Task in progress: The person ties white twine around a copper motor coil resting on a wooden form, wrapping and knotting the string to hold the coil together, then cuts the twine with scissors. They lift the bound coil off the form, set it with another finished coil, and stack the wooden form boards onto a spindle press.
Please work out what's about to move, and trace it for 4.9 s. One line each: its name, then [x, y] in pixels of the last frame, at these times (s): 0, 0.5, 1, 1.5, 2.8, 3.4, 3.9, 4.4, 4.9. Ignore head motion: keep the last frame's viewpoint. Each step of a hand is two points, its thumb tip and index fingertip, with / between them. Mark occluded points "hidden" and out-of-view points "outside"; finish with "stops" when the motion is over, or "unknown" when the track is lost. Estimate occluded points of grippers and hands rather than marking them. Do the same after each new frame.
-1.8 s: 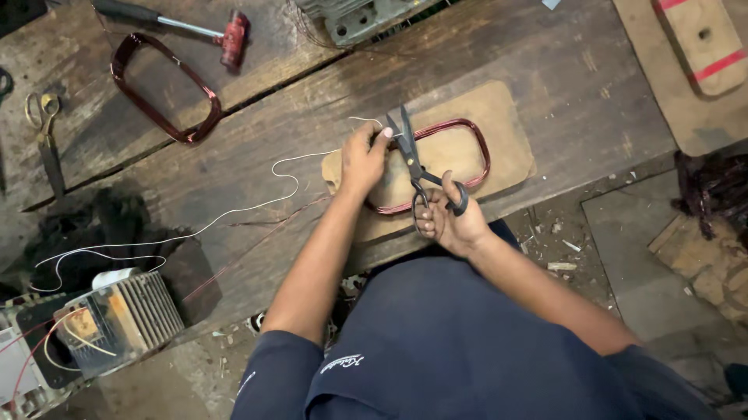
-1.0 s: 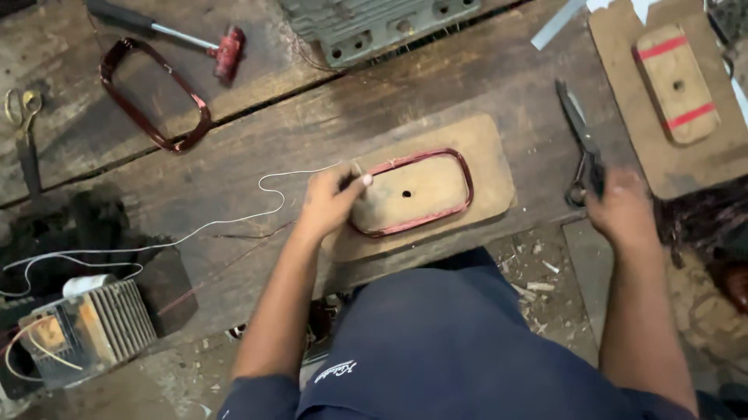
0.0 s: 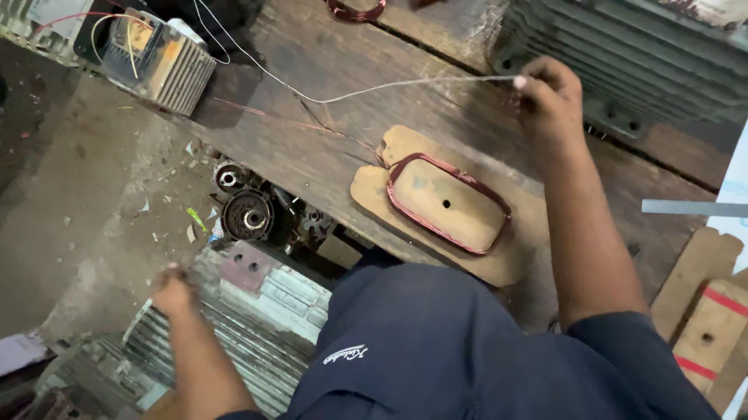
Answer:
small copper coil: [448, 204] [448, 204] [435, 211] [424, 206] [426, 209] [426, 202] stops
notched wooden form board with green marking: [446, 204] [446, 204] [446, 204] [446, 204] [446, 204] [446, 204] [446, 204] [419, 204] [423, 206]
left hand: [172, 250]/[179, 254] [338, 250]/[336, 244] [439, 207]/[457, 180] [396, 230]/[421, 226] [393, 233]/[422, 232] [409, 221]/[431, 194] [448, 185]/[460, 179] stops
right hand: [524, 83]/[525, 83] [540, 226]/[556, 194] [477, 228]/[502, 209] [475, 226]/[485, 208] [480, 215]/[488, 214] [481, 204]/[488, 197] [504, 233]/[533, 239] [464, 232]/[521, 243] [471, 238]/[515, 248]

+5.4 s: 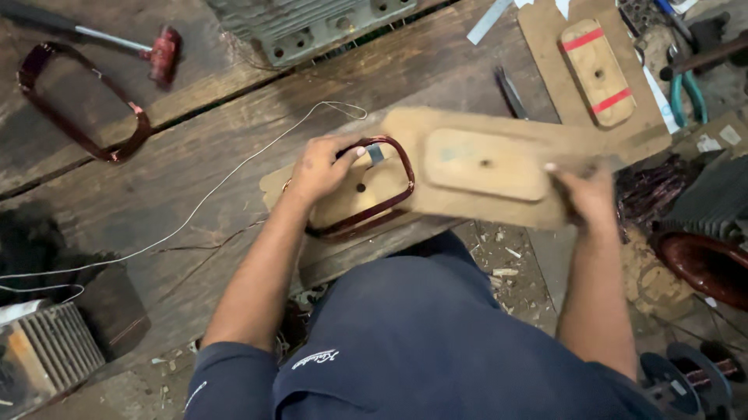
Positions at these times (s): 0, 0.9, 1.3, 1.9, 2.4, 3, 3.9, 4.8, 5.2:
small copper coil: [358, 187] [360, 184] [353, 168] [354, 172] [350, 173] [351, 179] [351, 184] [354, 182] [366, 185]
notched wooden form board with green marking: [485, 165] [608, 73] stops
left hand: [361, 150]/[361, 139] [370, 151]/[367, 141] [350, 139]/[353, 134] [314, 155]/[311, 147] [316, 162]/[305, 152] [318, 167]/[304, 156] [306, 162]/[309, 143] [310, 162]/[307, 154] [318, 166]/[315, 156]
right hand: [552, 166]/[575, 153] [488, 142]/[496, 120] [383, 124]/[376, 115] [384, 128]/[376, 122] [382, 130]/[375, 121] [379, 141]/[369, 130] [379, 144]/[371, 130] [378, 139]/[382, 126] [392, 135]/[386, 126]

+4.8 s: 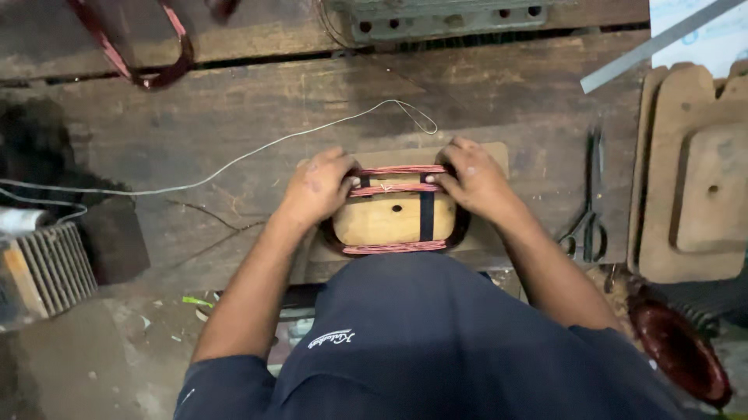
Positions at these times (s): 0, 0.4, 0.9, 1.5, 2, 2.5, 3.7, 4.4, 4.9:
small copper coil: [394, 217] [405, 220] [397, 222] [397, 227] [398, 223] [396, 218] [393, 226] [393, 225] [373, 234]
large copper coil: [394, 211] [402, 214] [395, 216] [397, 221] [398, 217] [396, 212] [393, 220] [394, 219] [376, 228]
left hand: [354, 181]/[355, 170] [360, 184]/[361, 170] [354, 185]/[355, 171] [351, 199]/[350, 189] [351, 196]/[352, 185] [355, 185]/[353, 175] [370, 183]/[368, 175] [368, 178]/[365, 177] [358, 184]/[357, 183]
right hand: [435, 179]/[443, 165] [450, 175]/[446, 161] [444, 176]/[446, 162] [452, 193]/[455, 175] [452, 189]/[456, 173] [449, 181]/[449, 166] [395, 188]/[389, 169] [394, 174]/[394, 156] [397, 125]/[408, 123]

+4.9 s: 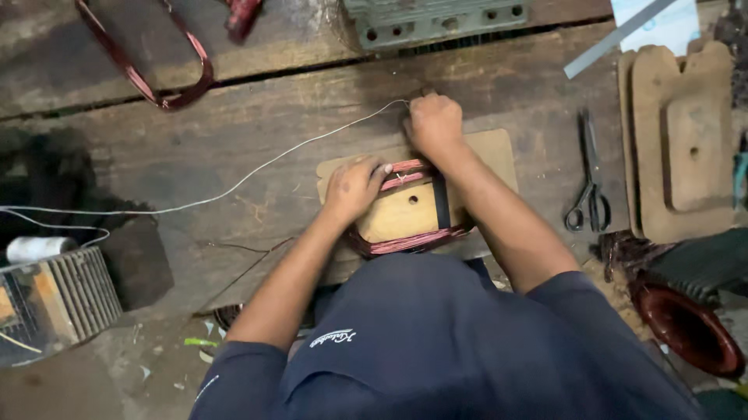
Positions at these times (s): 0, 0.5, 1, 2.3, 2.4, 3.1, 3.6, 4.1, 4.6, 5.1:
white twine: [234, 188] [244, 188] [219, 197] [219, 198] [220, 196] [213, 196] [214, 164] [224, 144] [218, 147] [185, 124]
large copper coil: [409, 207] [417, 206] [423, 212] [416, 205] stops
left hand: [387, 168]/[383, 169] [391, 170]/[385, 171] [395, 186]/[387, 186] [389, 168]/[382, 168] [389, 168]/[382, 166] [391, 168]/[380, 156] [394, 158]/[400, 142] [390, 122]/[394, 126] [409, 104]/[403, 103] [370, 87]/[375, 93]
right hand: [412, 116]/[421, 113] [490, 87]/[484, 80] [421, 166]/[408, 164] [419, 169]/[410, 169] [417, 162]/[409, 161] [393, 155]/[384, 141] [402, 153]/[391, 140] [427, 150]/[425, 126] [438, 174]/[436, 172] [445, 177]/[440, 171]

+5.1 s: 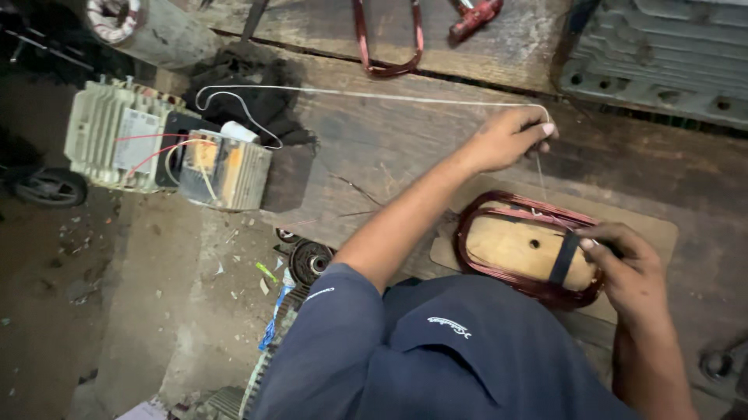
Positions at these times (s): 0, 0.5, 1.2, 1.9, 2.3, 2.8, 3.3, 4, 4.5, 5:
white twine: [374, 96] [406, 118] [406, 105] [422, 133] [426, 136] [428, 136] [412, 137] stops
left hand: [551, 127]/[552, 134] [553, 141]/[551, 152] [557, 116]/[555, 128] [653, 172]/[649, 177] [681, 178]/[668, 180] [658, 170]/[650, 178] [617, 91]/[616, 101] [557, 213]/[566, 203] [549, 203]/[556, 209] [548, 202]/[538, 194]
right hand: [584, 242]/[581, 233] [601, 239]/[593, 223] [573, 227]/[573, 218] [569, 212]/[567, 205] [571, 214]/[568, 208] [573, 206]/[573, 204] [566, 212]/[568, 212] [576, 215]/[581, 211] [570, 217]/[578, 207] [566, 219]/[571, 214]

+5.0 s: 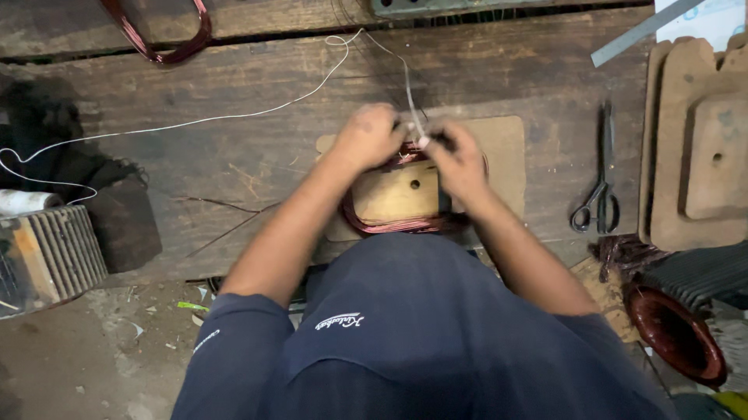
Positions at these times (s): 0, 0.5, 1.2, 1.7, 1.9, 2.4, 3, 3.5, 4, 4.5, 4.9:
left hand: [406, 129]/[395, 124] [404, 129]/[398, 123] [393, 130]/[391, 127] [393, 128]/[391, 128] [392, 128]/[393, 128] [394, 127]/[395, 122] [411, 130]/[414, 124] [407, 125]/[409, 121] [405, 129]/[405, 118] [415, 144]/[412, 131] [416, 148]/[416, 139]
right hand: [424, 142]/[426, 136] [414, 195]/[405, 182] [428, 176]/[423, 171] [419, 175]/[416, 173] [423, 174]/[419, 172] [426, 171]/[423, 169] [422, 172]/[420, 169] [416, 173]/[415, 167] [414, 174]/[413, 170] [458, 163]/[458, 149] [457, 105]/[455, 97]

